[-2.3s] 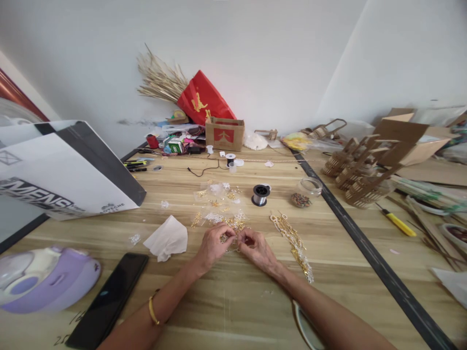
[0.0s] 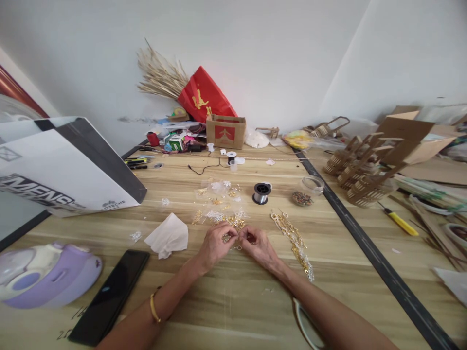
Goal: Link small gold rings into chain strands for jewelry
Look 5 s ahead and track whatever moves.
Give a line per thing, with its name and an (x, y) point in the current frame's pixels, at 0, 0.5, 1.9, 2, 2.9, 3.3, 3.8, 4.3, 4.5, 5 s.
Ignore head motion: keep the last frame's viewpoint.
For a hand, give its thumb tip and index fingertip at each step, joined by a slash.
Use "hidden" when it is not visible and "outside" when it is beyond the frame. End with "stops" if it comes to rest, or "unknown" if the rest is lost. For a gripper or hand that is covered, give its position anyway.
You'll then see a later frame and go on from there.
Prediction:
right hand: (241, 240)/(242, 243) (240, 236)/(241, 240) (242, 229)/(242, 236) (242, 228)/(241, 236) (241, 229)/(241, 236) (242, 230)/(241, 235) (242, 231)/(240, 236) stops

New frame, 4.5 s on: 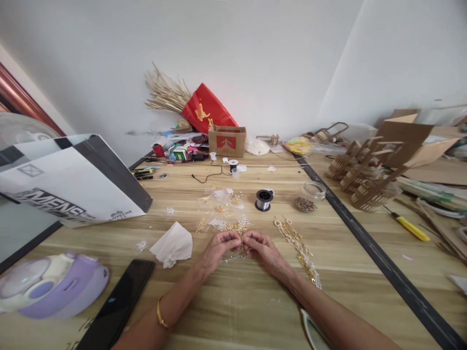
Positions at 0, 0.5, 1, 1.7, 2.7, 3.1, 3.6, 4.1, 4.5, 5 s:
right hand: (244, 239)/(244, 246) (243, 240)/(244, 248) (242, 240)/(243, 248) (243, 242)/(237, 245) (244, 244)/(239, 249) (244, 241)/(241, 248) (251, 233)/(248, 236) (255, 230)/(251, 233) (240, 250)/(239, 243) (242, 246)/(239, 248)

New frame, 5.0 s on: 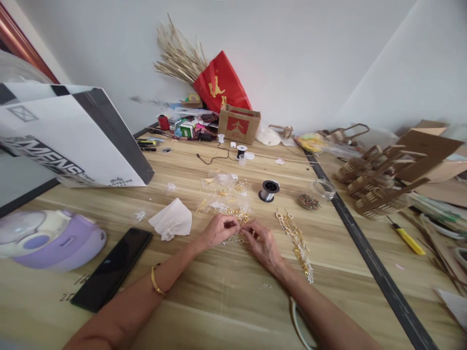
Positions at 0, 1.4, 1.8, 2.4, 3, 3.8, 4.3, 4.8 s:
thin beaded chain strand: (231, 240) (242, 241) (243, 240) (192, 245) (211, 244) (234, 241) (240, 241) (240, 241)
right hand: (244, 231)/(240, 232) (260, 216)/(259, 220) (258, 217)/(257, 223) (262, 215)/(262, 220) (261, 215)/(261, 220) (257, 217)/(257, 222) stops

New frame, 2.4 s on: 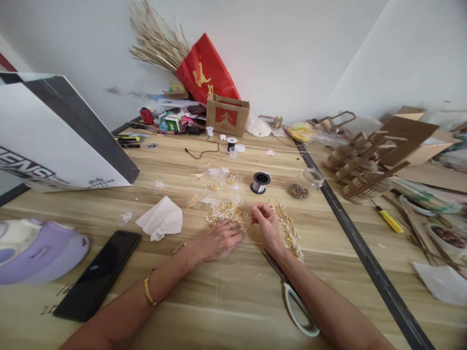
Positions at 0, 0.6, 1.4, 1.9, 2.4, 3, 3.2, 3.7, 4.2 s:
thin beaded chain strand: (182, 244) (202, 240) (226, 236) (231, 235) (232, 236) (229, 235) (221, 236) (216, 235) (217, 235)

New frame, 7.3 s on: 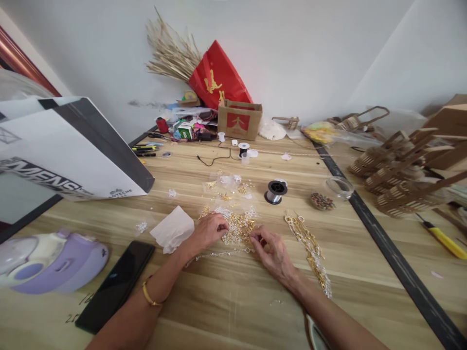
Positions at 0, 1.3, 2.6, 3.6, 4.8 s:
left hand: (226, 229)/(228, 234) (236, 215)/(236, 218) (234, 213)/(236, 218) (236, 215)/(236, 219) (236, 221)/(234, 222)

